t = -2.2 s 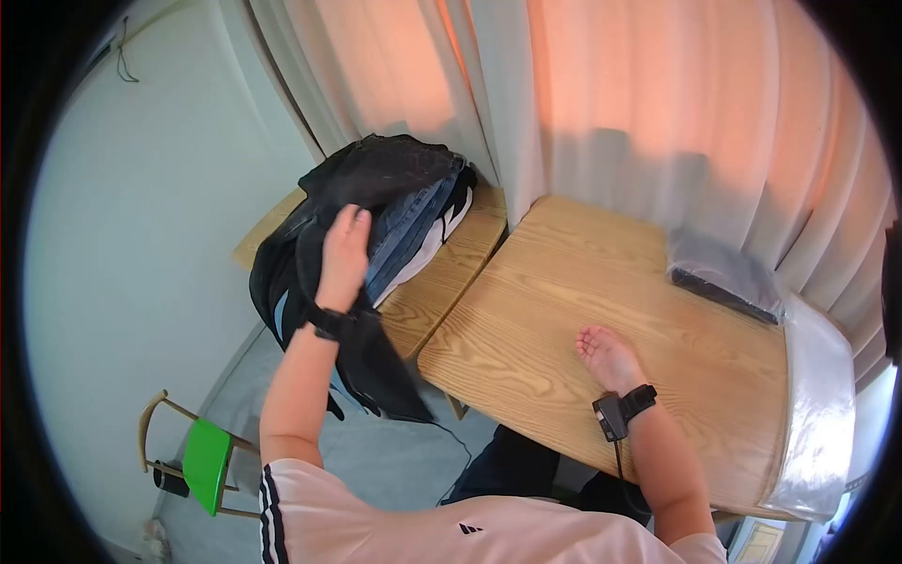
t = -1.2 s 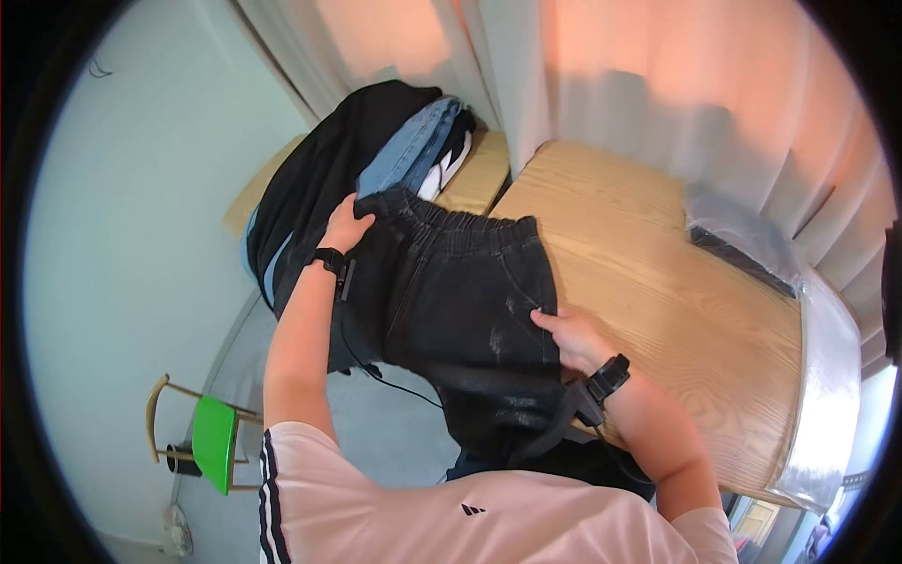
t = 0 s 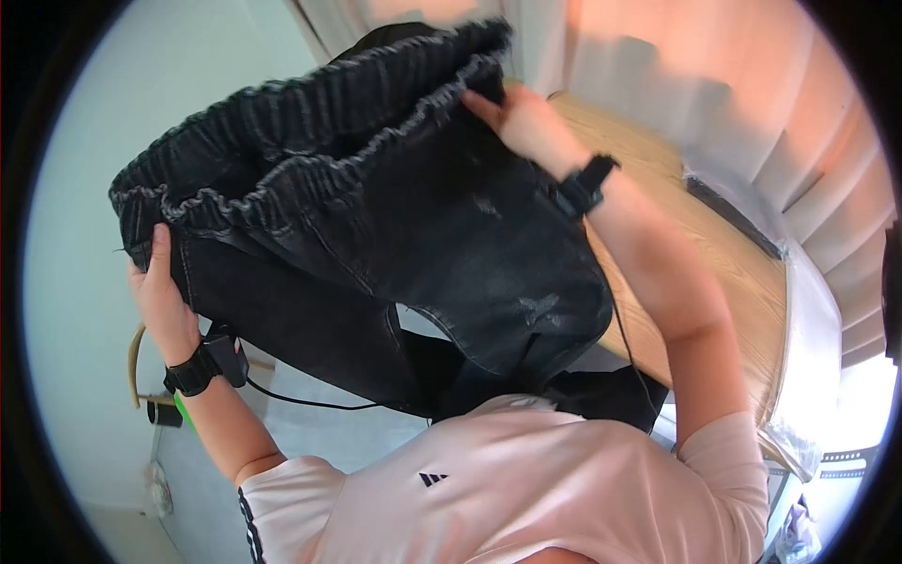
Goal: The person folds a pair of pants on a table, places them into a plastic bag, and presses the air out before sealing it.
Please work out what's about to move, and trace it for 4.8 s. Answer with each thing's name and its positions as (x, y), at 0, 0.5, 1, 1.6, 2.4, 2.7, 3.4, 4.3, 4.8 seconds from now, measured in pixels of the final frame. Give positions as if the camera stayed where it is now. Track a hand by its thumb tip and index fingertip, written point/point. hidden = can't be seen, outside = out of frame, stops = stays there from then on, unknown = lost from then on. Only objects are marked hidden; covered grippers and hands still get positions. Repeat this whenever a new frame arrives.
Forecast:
black denim pants: (381, 240) (241, 234) (196, 237) (296, 303) (276, 272) (288, 272) (310, 270) (321, 277) (310, 246)
left hand: (158, 226)/(156, 209) (97, 362)/(99, 350) (94, 348)/(93, 345) (222, 296)/(223, 266) (199, 240)/(194, 223) (204, 247)/(198, 227) (221, 300)/(206, 291) (218, 267)/(216, 256) (317, 246)/(288, 226)
right hand: (466, 99)/(491, 116) (207, 84)/(194, 58) (228, 44)/(202, 18) (440, 192)/(398, 184) (419, 306)/(395, 269) (413, 246)/(413, 234) (423, 166)/(426, 168) (373, 183)/(372, 188) (316, 219)/(317, 231)

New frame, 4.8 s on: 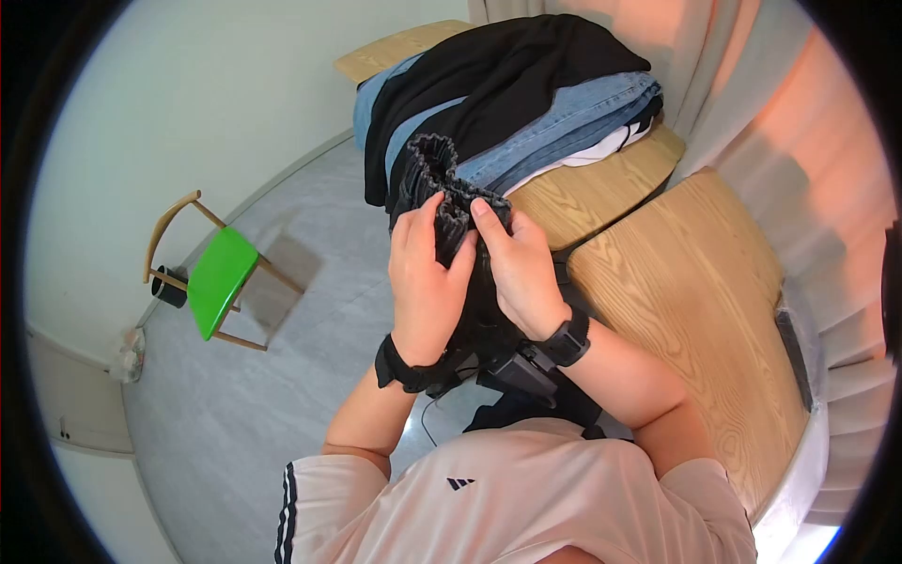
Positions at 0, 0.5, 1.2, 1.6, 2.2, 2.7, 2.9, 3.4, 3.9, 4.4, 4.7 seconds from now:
black denim pants: (458, 233) (453, 223) (473, 283) (489, 247) (372, 128) (399, 149) (508, 146) (769, 205) (646, 322) (700, 363) (730, 385)
left hand: (467, 237)/(440, 196) (465, 296)/(465, 213) (423, 270)/(423, 223) (444, 186)/(439, 140) unknown
right hand: (481, 203)/(467, 213) (485, 254)/(483, 218) (550, 236)/(535, 184) (621, 213)/(616, 136) (503, 326)/(546, 263) (526, 299)/(513, 298) (674, 265)/(658, 245) unknown

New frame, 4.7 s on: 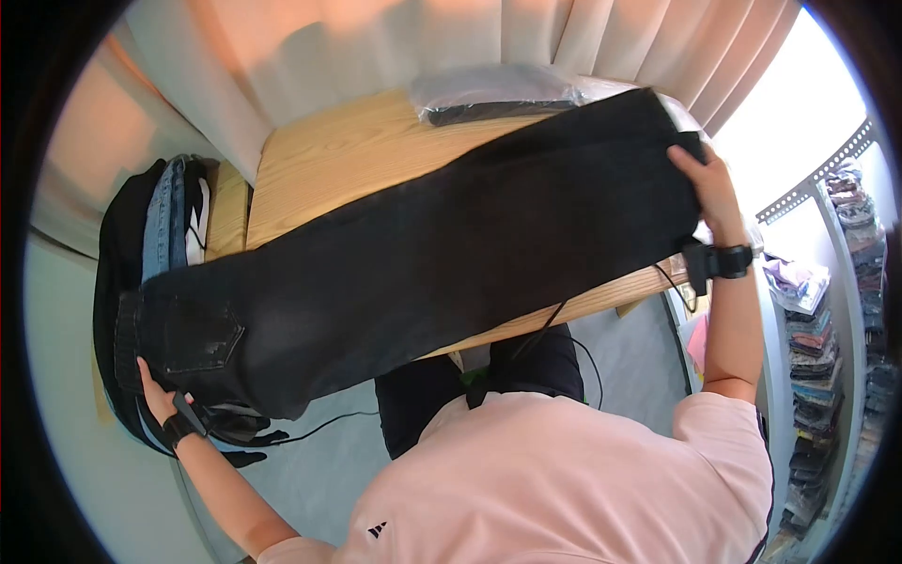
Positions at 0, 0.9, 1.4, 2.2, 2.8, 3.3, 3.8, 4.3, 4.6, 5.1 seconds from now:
black denim pants: (416, 268) (479, 268) (487, 249) (468, 253) (495, 215) (459, 209) (443, 225) (431, 222) stops
left hand: (142, 354)/(161, 362) (230, 268)/(229, 242) (223, 254)/(222, 247) (237, 265)/(233, 249) (228, 230)/(223, 215) (275, 193)/(273, 174) (357, 317)/(357, 296) (390, 312)/(380, 282) (387, 311)/(380, 283) (375, 303)/(374, 284)
right hand: (672, 150)/(669, 144) (697, 221)/(693, 200) (711, 181)/(699, 175) (670, 194)/(677, 199) (738, 159)/(728, 153) (716, 207)/(707, 201) (532, 367)/(518, 333) (700, 405)/(710, 401) (809, 455)/(814, 456) (525, 307)/(508, 294)

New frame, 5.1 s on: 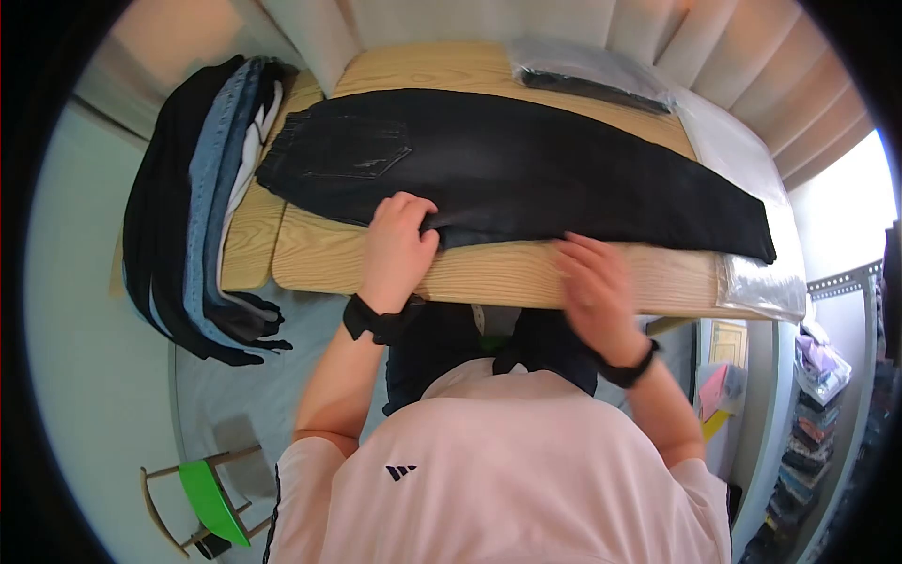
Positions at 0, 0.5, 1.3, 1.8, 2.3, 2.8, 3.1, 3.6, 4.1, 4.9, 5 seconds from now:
black denim pants: (500, 166) (476, 208) (465, 206) (443, 200) (419, 202) (432, 199) (436, 201) (530, 197) (541, 204) (520, 204) (511, 205)
left hand: (423, 231)/(428, 212) (455, 327)/(459, 294) (330, 294)/(336, 271) (343, 256)/(329, 261) (270, 279)/(269, 274) (277, 254)/(278, 256) (429, 277)/(437, 244) (470, 265)/(474, 223) (412, 247)/(422, 213) stops
right hand: (572, 279)/(560, 260) (487, 307)/(467, 275) (563, 268)/(557, 250) (550, 223)/(559, 228) (553, 223)/(560, 226) (559, 228)/(565, 231) (560, 227)/(567, 232) (589, 234)/(593, 230) (745, 238)/(757, 241) (763, 223)/(761, 223) (759, 223)/(752, 217)

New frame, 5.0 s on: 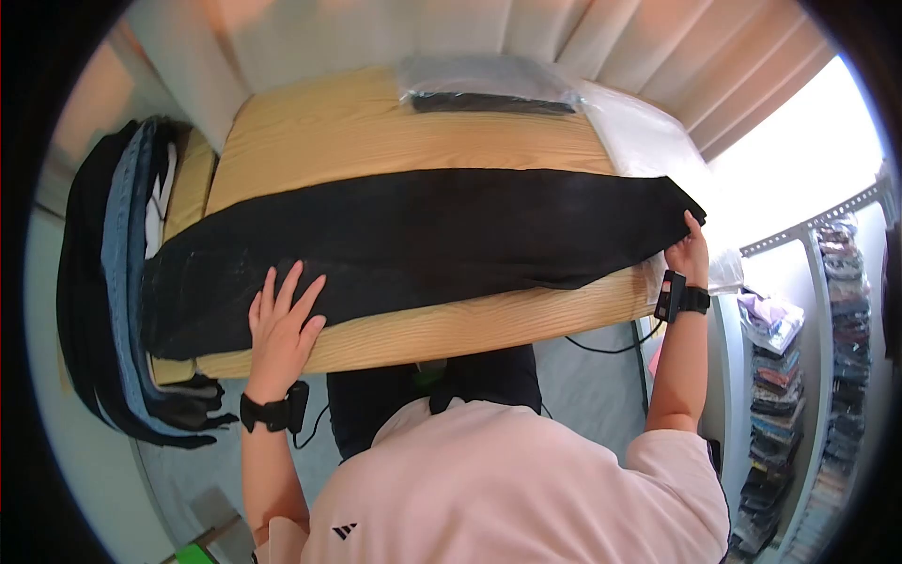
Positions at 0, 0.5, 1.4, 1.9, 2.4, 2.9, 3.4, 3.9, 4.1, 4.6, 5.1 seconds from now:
black denim pants: (416, 243) (335, 259) (326, 260) (337, 254) (317, 256) (300, 264) (305, 262) (305, 262) (305, 262) (305, 262) (293, 266)
left hand: (317, 320)/(318, 283) (317, 319)/(317, 282) (314, 318)/(321, 263) (317, 318)/(328, 271) (317, 318)/(328, 269) (321, 320)/(299, 266) (319, 319)/(303, 261) (318, 319)/(312, 275) unknown
right hand: (683, 212)/(675, 206) (524, 175)/(538, 123) (434, 292)/(408, 248) (499, 182)/(502, 165) (418, 311)/(398, 260) (366, 263)/(347, 229) (336, 299)/(320, 258) (415, 254)/(423, 214) (458, 245)/(476, 204) (352, 317)/(330, 274) (352, 313)/(335, 272)

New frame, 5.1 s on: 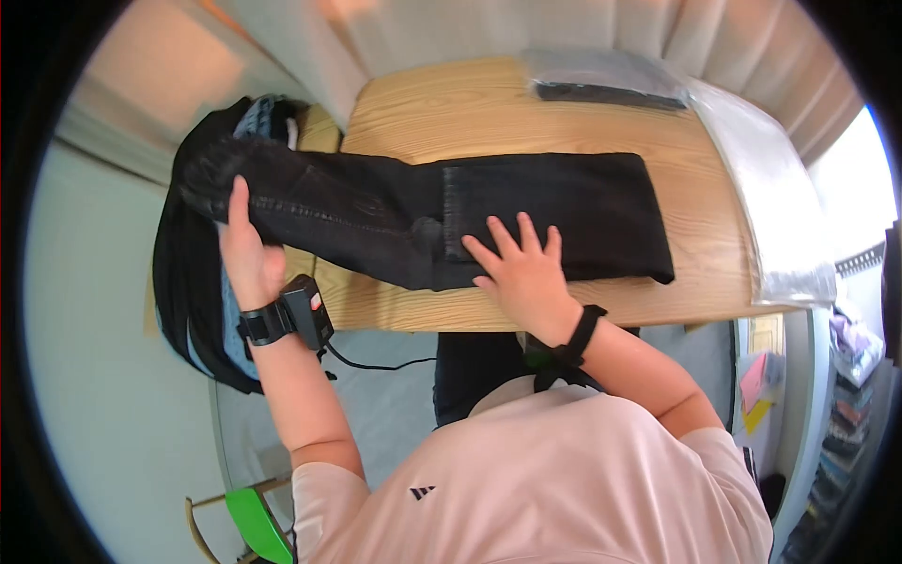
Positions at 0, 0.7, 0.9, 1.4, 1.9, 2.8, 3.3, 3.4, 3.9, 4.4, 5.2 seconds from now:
black denim pants: (437, 223) (571, 206) (558, 206) (542, 205) (568, 186) (566, 203) (569, 182) (578, 180) (579, 156) (573, 161) (573, 161)
clear plastic bag: (768, 190) (768, 190) (768, 190) (768, 190) (768, 190) (768, 190) (768, 190) (768, 190) (776, 188) (758, 155) (595, 201)
left hand: (242, 180)/(252, 165) (448, 283)/(453, 213) (450, 278)/(426, 224) (517, 330)/(535, 322) (524, 294)/(508, 253) (495, 307)/(499, 274) (512, 269)/(532, 227) (511, 264)/(529, 224) (547, 235)/(559, 196) (552, 233)/(554, 193) (469, 211)/(465, 180)
right hand: (484, 276)/(472, 237) (499, 306)/(496, 274) (636, 240)/(637, 224) (617, 210)/(626, 195) (640, 115)/(623, 110) (639, 279)/(644, 217) (661, 234)/(662, 177) (708, 186)/(718, 153) (758, 200)/(758, 202) (802, 170)/(792, 168) (477, 304)/(476, 303)

